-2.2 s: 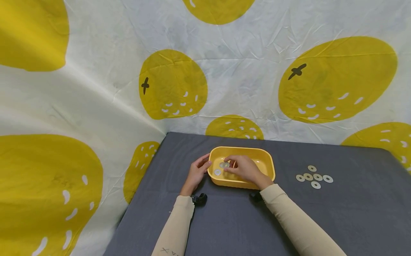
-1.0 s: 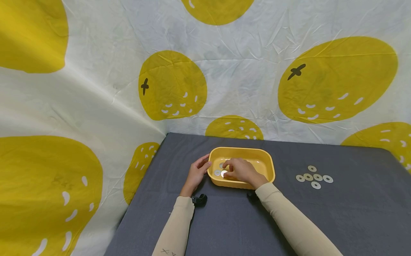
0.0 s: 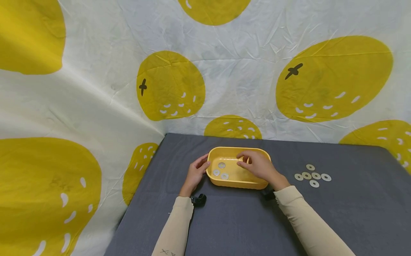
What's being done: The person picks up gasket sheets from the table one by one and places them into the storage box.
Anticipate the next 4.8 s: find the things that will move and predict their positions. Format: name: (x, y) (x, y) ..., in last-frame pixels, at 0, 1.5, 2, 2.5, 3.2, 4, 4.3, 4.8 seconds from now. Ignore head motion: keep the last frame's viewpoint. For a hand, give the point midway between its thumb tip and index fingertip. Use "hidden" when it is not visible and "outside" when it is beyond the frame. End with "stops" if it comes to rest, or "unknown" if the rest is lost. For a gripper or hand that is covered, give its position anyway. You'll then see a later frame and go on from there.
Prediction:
right hand: (241, 163) (304, 178) (305, 178) (305, 179) (303, 178) (299, 177) stops

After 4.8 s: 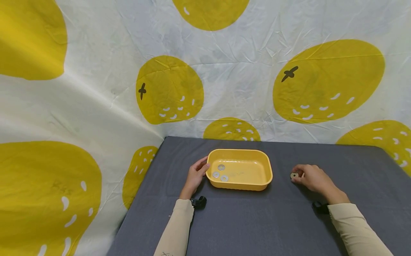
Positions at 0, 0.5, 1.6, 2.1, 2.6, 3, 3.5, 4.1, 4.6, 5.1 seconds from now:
flat metal washer: (294, 176) (291, 171) (285, 166) (278, 161) (270, 159) (261, 158) (252, 158) (241, 158) (235, 158) (229, 160)
right hand: (297, 178) (293, 173) (287, 167) (280, 162) (273, 160) (265, 159) (255, 159) (244, 159) (238, 159) (234, 161)

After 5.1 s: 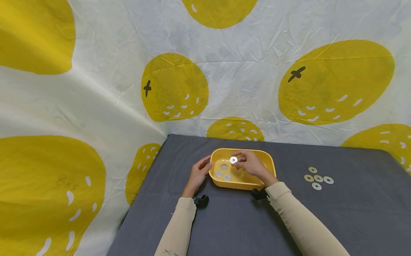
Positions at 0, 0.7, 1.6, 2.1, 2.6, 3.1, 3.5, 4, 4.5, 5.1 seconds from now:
flat metal washer: (233, 160) (231, 163) (230, 168) stops
right hand: (238, 161) (235, 165) (237, 169) (245, 157) (277, 152) (306, 164) (312, 175) (314, 177) stops

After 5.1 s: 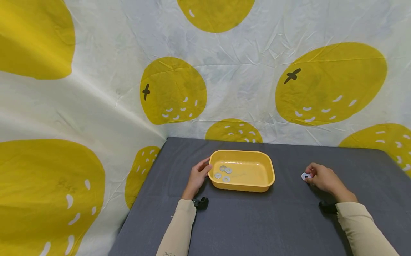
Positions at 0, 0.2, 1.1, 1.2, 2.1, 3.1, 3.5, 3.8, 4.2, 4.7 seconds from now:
flat metal washer: (306, 176) (306, 176) (300, 171) (299, 170) (292, 165) (279, 160) (271, 158) (264, 158) (254, 159) (244, 160)
right hand: (312, 178) (310, 178) (304, 171) (303, 170) (296, 166) (283, 161) (274, 159) (267, 160) (258, 162) (248, 161)

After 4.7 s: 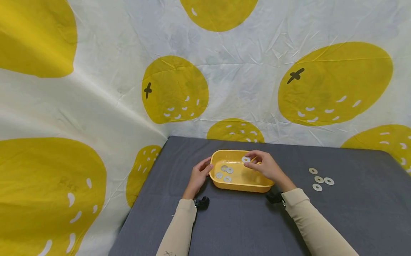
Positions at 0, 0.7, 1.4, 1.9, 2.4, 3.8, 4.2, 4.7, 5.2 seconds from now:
flat metal washer: (246, 160) (238, 162) (235, 164) (237, 168) (237, 169) stops
right hand: (249, 162) (241, 164) (238, 165) (239, 168) (240, 170) (281, 160) (301, 160) (320, 165) (335, 176)

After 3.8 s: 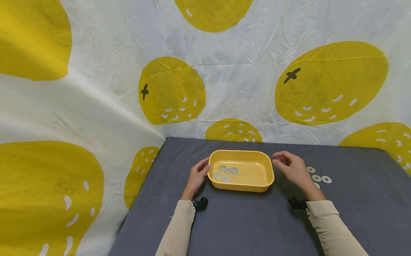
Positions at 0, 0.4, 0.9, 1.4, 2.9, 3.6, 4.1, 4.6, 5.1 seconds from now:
flat metal washer: (326, 179) (326, 179) (326, 179) (326, 179) (326, 179) (327, 179) (327, 179) (325, 177) (318, 169)
right hand: (278, 159) (298, 160) (317, 165) (332, 175) (334, 180) (332, 178) (332, 179) (330, 177) (321, 170)

